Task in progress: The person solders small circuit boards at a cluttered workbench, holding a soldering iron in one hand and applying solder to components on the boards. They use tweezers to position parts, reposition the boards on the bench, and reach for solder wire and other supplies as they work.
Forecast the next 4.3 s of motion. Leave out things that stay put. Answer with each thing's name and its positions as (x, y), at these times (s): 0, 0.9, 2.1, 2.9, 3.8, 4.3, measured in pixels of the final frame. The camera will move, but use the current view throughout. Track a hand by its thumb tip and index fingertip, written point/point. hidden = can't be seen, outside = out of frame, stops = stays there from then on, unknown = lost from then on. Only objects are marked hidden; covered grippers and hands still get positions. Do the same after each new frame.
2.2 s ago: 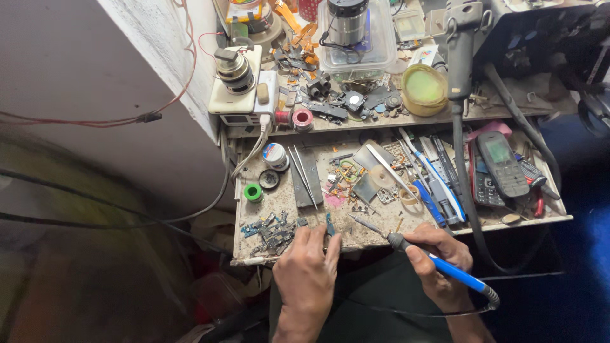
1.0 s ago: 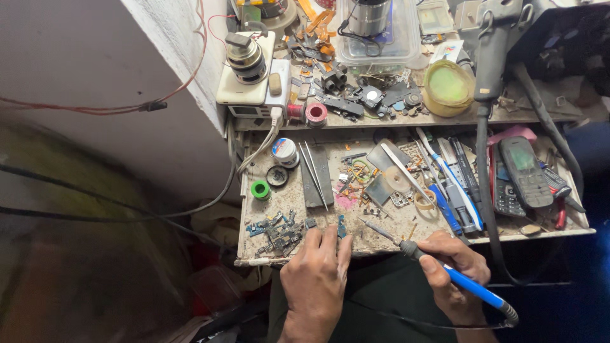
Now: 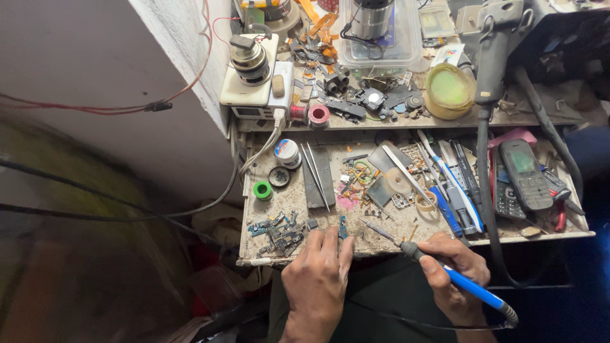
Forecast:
blue-handled soldering iron: (444, 269) (453, 279) (541, 313) (429, 333) stops
round white spool of solder wick: (399, 180) (399, 180) hidden (354, 313) (351, 309) (349, 314)
left hand: (351, 241)/(335, 231) (325, 295)/(314, 294) (423, 205)/(412, 202) (352, 341)/(366, 329) outside/(369, 322) outside/(376, 342)
right hand: (424, 258)/(424, 246) (429, 263)/(429, 250) (529, 315)/(530, 276) (398, 337)/(407, 322) (402, 329)/(407, 319) (398, 341)/(410, 319)

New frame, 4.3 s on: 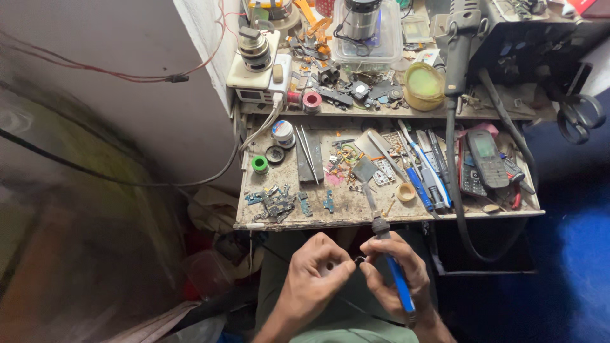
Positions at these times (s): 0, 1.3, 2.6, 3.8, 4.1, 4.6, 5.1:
blue-handled soldering iron: (390, 255) (394, 247) (391, 220) (383, 221) (383, 221) (384, 221) (396, 220)
left hand: (352, 267)/(346, 267) (341, 250)/(340, 241) (321, 191)/(319, 183) stops
right hand: (364, 267)/(373, 244) (374, 251)/(384, 235) (370, 212)/(371, 200) (366, 214)/(363, 201) (365, 215)/(363, 203) (366, 215)/(363, 202) (376, 213)/(375, 201)

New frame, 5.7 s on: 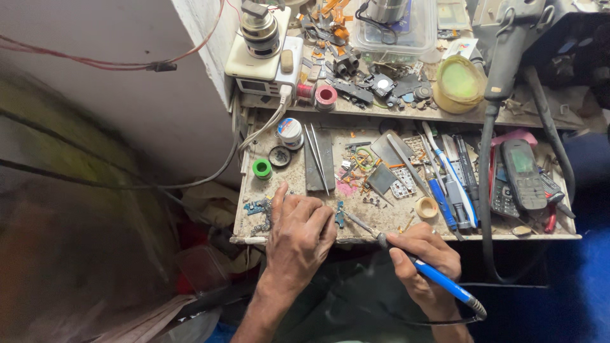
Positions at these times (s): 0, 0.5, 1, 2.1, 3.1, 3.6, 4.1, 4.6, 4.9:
left hand: (333, 220)/(330, 211) (331, 219)/(329, 211) (330, 219)/(334, 204) (331, 218)/(331, 201) (331, 217)/(328, 195) stops

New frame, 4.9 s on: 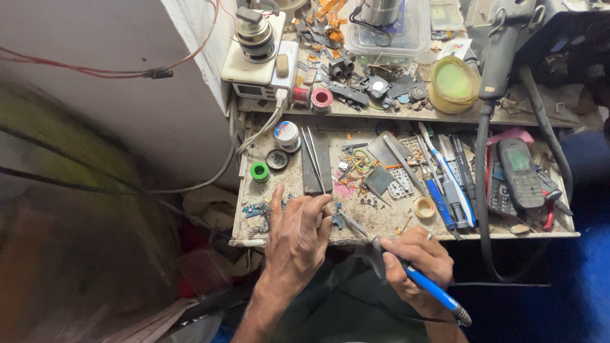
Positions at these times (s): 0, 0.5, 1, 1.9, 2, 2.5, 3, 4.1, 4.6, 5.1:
blue-handled soldering iron: (407, 270) (402, 274) (407, 277) (423, 275) (421, 274) (410, 271) (406, 273) (422, 271) (493, 273) (471, 272)
round white spool of solder wick: hidden hidden hidden (311, 227) (311, 227) (314, 224) hidden (289, 223) (346, 207) (402, 190)
left hand: (328, 219)/(328, 194) (326, 221)/(327, 191) (328, 224)/(326, 190) (334, 224)/(327, 211) (334, 221)/(327, 210) (332, 220)/(325, 208) (333, 220)/(328, 208) (309, 227)/(287, 199) (426, 219)/(418, 190) (304, 257)/(300, 248)
right hand: (386, 254)/(386, 242) (384, 257)/(383, 247) (385, 260)/(385, 251) (402, 257)/(400, 245) (400, 255)/(400, 242) (389, 252)/(389, 242) (385, 254)/(385, 244) (399, 258)/(406, 237) (478, 272)/(489, 249) (449, 271)/(463, 254)

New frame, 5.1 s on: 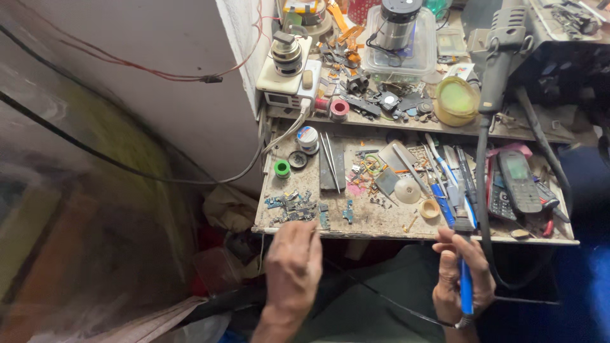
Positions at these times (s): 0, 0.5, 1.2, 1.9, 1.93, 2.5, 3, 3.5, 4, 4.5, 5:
blue-handled soldering iron: (464, 252) (435, 253) (372, 214) (375, 216) (372, 215) (433, 221) (424, 224) (419, 217) (415, 214) stops
small teal circuit board with connector: (324, 217) (324, 217) (342, 211) (343, 205) (343, 205) (343, 205) (346, 203) (348, 195) stops
left hand: (316, 233)/(313, 225) (314, 219)/(315, 204) (338, 211)/(337, 200) (332, 226)/(331, 215) (331, 224)/(331, 214) (296, 207)/(289, 211) (353, 220)/(338, 203) (355, 212)/(339, 208) stops
right hand: (444, 252)/(457, 237) (416, 246)/(419, 236) (360, 216)/(362, 195) (345, 222)/(358, 199) (343, 222)/(357, 200) (404, 215)/(418, 203) (402, 218)/(409, 209) (396, 214)/(405, 206) (393, 211)/(401, 203) stops

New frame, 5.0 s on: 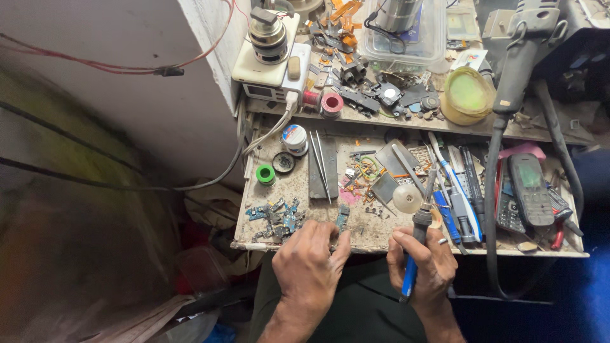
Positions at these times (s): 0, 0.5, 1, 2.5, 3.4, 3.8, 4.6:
blue-handled soldering iron: (417, 243) (417, 246) (430, 265) (415, 306) (419, 263) (394, 243) (385, 241)
pointed metal tweezers: (320, 166) (320, 166) (320, 166) (350, 222) (408, 243) (390, 241) (386, 244)
small teal circuit board with connector: (342, 217) (338, 223) (338, 238) hidden (338, 242) (335, 226) (332, 220)
left hand: (348, 235)/(332, 236) (347, 237)/(330, 231) (342, 256)/(333, 243) (352, 286)/(373, 258) (330, 258)/(330, 242) (339, 244)/(333, 226) (336, 238)/(330, 222)
right hand: (391, 237)/(401, 231) (390, 240)/(403, 235) (405, 256)/(410, 245) (388, 298)/(399, 296) (388, 258)/(396, 252) (368, 248)/(373, 241) (361, 244)/(363, 236)

